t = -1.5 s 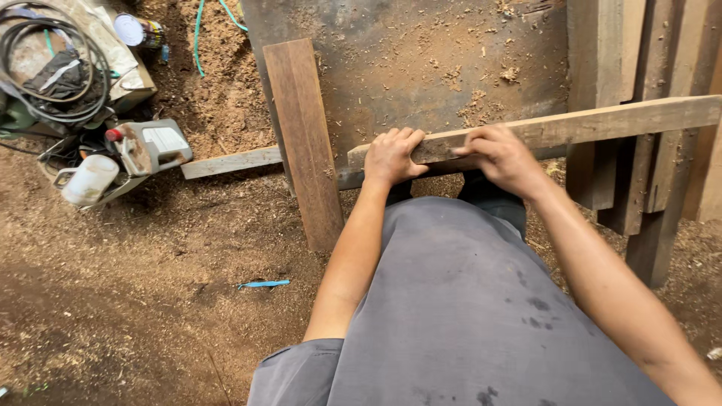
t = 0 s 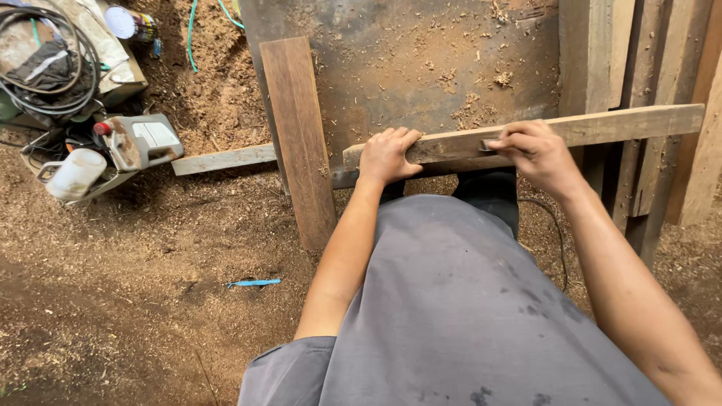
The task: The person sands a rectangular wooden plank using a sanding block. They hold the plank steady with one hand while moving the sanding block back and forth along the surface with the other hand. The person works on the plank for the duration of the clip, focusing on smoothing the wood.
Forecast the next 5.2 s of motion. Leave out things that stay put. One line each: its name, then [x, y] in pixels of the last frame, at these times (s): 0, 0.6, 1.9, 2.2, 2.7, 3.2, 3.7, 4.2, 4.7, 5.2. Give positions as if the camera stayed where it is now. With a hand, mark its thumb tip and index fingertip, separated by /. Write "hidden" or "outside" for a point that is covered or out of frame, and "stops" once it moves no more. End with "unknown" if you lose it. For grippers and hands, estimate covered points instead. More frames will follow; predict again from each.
small dark sanding block: [492, 145] [485, 146] [518, 135] [469, 141] [453, 140] [511, 141] [509, 141] [479, 141] [449, 144] [426, 156]
left hand: [418, 167]/[418, 138] [435, 165]/[439, 131] [425, 115]/[423, 121] [426, 114]/[423, 121] [430, 115]/[426, 124] [432, 120]/[428, 132] [425, 118]/[424, 126] [429, 119]/[427, 128] [430, 121]/[427, 127] [378, 167]/[385, 139]
right hand: [500, 151]/[491, 147] [495, 152]/[478, 144] [526, 146]/[500, 134] [479, 154]/[456, 138] [456, 163]/[446, 127] [520, 152]/[506, 121] [520, 156]/[496, 128] [478, 156]/[471, 128] [450, 172]/[441, 137] [419, 174]/[411, 156]

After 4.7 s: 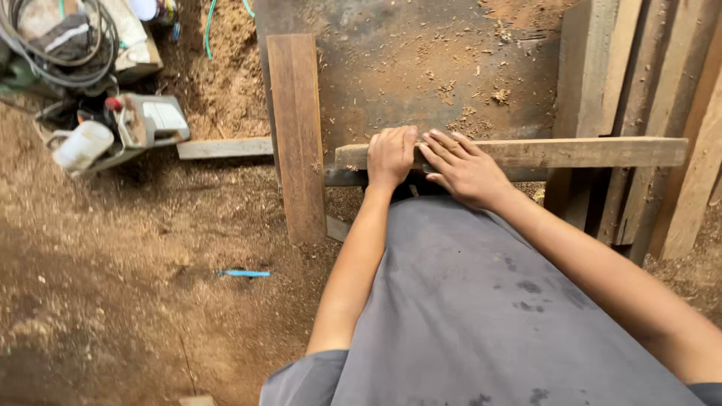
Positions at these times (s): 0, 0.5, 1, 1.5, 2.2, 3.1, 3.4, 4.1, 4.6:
long pale wooden plank: [512, 153] [510, 146] [512, 158] [511, 156] [514, 158] [512, 160] [538, 146] [573, 135] [571, 135]
small dark sanding block: [431, 152] [408, 162] [433, 154] [468, 152] [427, 166] [431, 167] [462, 158] [523, 140] [522, 134]
left hand: [415, 128]/[412, 134] [364, 169]/[372, 142] [363, 172]/[373, 147] [361, 173]/[372, 146] [360, 172]/[372, 146] [364, 168]/[375, 144] [386, 166]/[396, 140] [413, 167]/[425, 138] [409, 166]/[422, 137]
right hand: [429, 179]/[424, 145] [401, 179]/[394, 160] [420, 178]/[412, 156] [454, 165]/[449, 149] [425, 176]/[418, 161] [423, 178]/[418, 161] [451, 176]/[449, 153] [509, 157]/[497, 142] [507, 148]/[502, 136]

